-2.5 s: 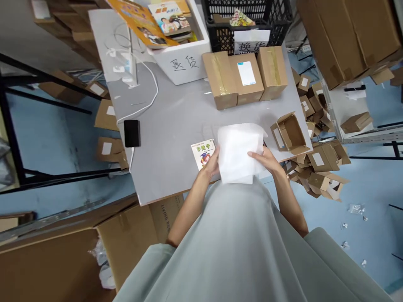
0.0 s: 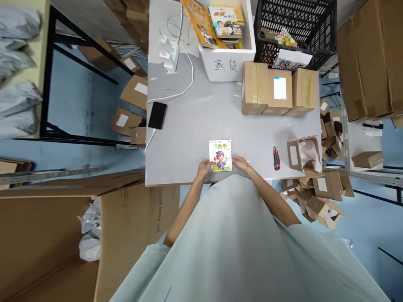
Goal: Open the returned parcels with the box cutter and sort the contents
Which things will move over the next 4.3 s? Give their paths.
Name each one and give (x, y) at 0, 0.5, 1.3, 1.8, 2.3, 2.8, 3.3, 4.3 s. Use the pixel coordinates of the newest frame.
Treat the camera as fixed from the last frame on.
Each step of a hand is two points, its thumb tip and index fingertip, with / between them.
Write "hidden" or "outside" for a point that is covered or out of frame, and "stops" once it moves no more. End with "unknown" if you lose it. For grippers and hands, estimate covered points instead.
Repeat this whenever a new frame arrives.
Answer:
children's math book: (220, 156) (224, 153) (238, 153) (253, 161) (254, 154) (245, 144) (242, 145) (240, 146)
left hand: (216, 161)/(212, 161) (216, 158)/(220, 158) (225, 158)/(227, 155) (242, 167)/(242, 166) (245, 159)/(244, 158) (242, 151)/(236, 140) unknown
right hand: (229, 159)/(229, 159) (228, 165)/(229, 164) (261, 150)/(257, 140) (268, 137)/(253, 142) (274, 138)/(262, 139) (260, 151)/(258, 146) (252, 151)/(248, 146) (265, 146)/(255, 145)

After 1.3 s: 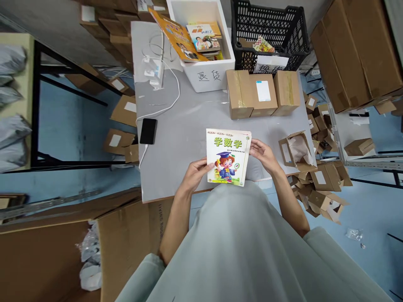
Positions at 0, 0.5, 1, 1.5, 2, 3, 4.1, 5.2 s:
children's math book: (227, 157) (243, 163) (244, 156) (235, 148) (231, 149) (230, 150) (211, 159) (217, 171)
left hand: (215, 164)/(217, 161) (232, 170)/(234, 170) (234, 163)/(235, 162) (232, 155)/(226, 145) unknown
right hand: (248, 151)/(244, 142) (255, 139)/(242, 145) (260, 139)/(251, 141) (250, 153)/(247, 148) (241, 154)/(238, 149) (253, 147)/(245, 147) (209, 174)/(209, 165) (225, 173)/(227, 165)

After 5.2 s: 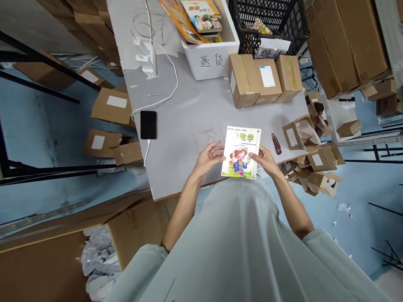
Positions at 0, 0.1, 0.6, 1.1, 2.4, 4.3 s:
children's math book: (241, 152) (240, 151) (245, 148) (264, 141) (222, 139) (202, 12)
small open cardboard box: (300, 135) (300, 135) (300, 135) (300, 135) (300, 135) (284, 141)
left hand: (226, 157)/(221, 144) (227, 156)/(224, 152) (244, 143)/(240, 146) (274, 128)/(267, 128) (248, 126)/(248, 127) (285, 143)/(277, 145)
right hand: (249, 153)/(246, 148) (249, 155)/(247, 152) (265, 138)/(261, 138) (268, 126)/(266, 135) (256, 143)/(248, 136) (322, 142)/(317, 141)

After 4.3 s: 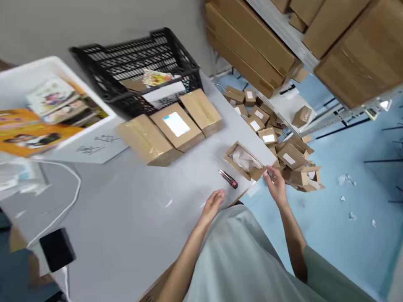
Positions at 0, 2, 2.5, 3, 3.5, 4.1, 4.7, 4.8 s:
white foam wrapping sheet: (242, 159) (292, 191) hidden hidden hidden hidden hidden hidden
small open cardboard box: (245, 163) (264, 183) (260, 186) stops
left hand: (224, 193)/(225, 191) (293, 204)/(288, 202) (292, 210)/(284, 212) (267, 237)/(262, 240) (236, 298)/(236, 288) (227, 231)/(225, 228) (206, 178)/(206, 180) (204, 180)/(204, 182)
right hand: (262, 173)/(263, 167) (295, 204)/(294, 207) (299, 202)/(296, 201) (274, 198)/(270, 196) (256, 233)/(251, 221) (241, 191)/(241, 176) (194, 130)/(211, 114) (196, 130)/(212, 115)

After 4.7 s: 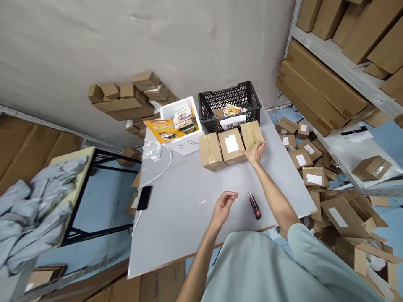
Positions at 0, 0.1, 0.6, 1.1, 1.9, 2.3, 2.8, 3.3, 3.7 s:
taped cardboard parcel: (253, 138) (253, 138) (268, 154) (214, 207) (192, 211) stops
cardboard parcel with white and blue label: (232, 146) (232, 146) (232, 146) (232, 146) (232, 146) (233, 144) (234, 143) (243, 138) (243, 137)
taped cardboard parcel: (212, 151) (212, 151) (212, 151) (212, 151) (212, 151) (211, 151) (213, 149) (215, 149) (222, 146)
left hand: (236, 197)/(235, 198) (234, 197)/(234, 198) (224, 209)/(225, 209) (209, 216)/(210, 208) (193, 175)/(187, 168) (209, 159)/(206, 157) (212, 159)/(210, 155) (213, 159)/(210, 154) (222, 156)/(217, 151)
right hand: (243, 151)/(260, 142) (244, 151)/(261, 142) (266, 163)/(281, 159) (220, 228)/(230, 205) (224, 164)/(237, 156) (225, 158)/(244, 147) (228, 157)/(244, 145) (248, 148)/(253, 138) (249, 147)/(254, 138)

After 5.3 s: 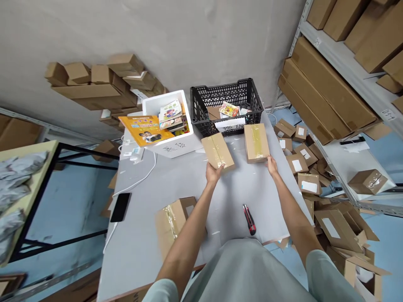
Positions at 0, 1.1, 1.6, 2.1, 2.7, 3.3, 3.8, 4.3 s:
taped cardboard parcel: (178, 226) (183, 225) (186, 224) (193, 219) (196, 223) (195, 229) (200, 222) (201, 214)
cardboard parcel with white and blue label: (256, 143) (244, 150) stops
left hand: (223, 164)/(213, 160) (178, 252)/(170, 238) (177, 253)/(177, 231) unknown
right hand: (267, 155)/(262, 154) (205, 242)/(211, 230) (188, 245)/(198, 226) (199, 239)/(204, 227) (211, 215)/(213, 207) (209, 250)/(216, 225) (217, 212)/(219, 208) (224, 218)/(227, 212)

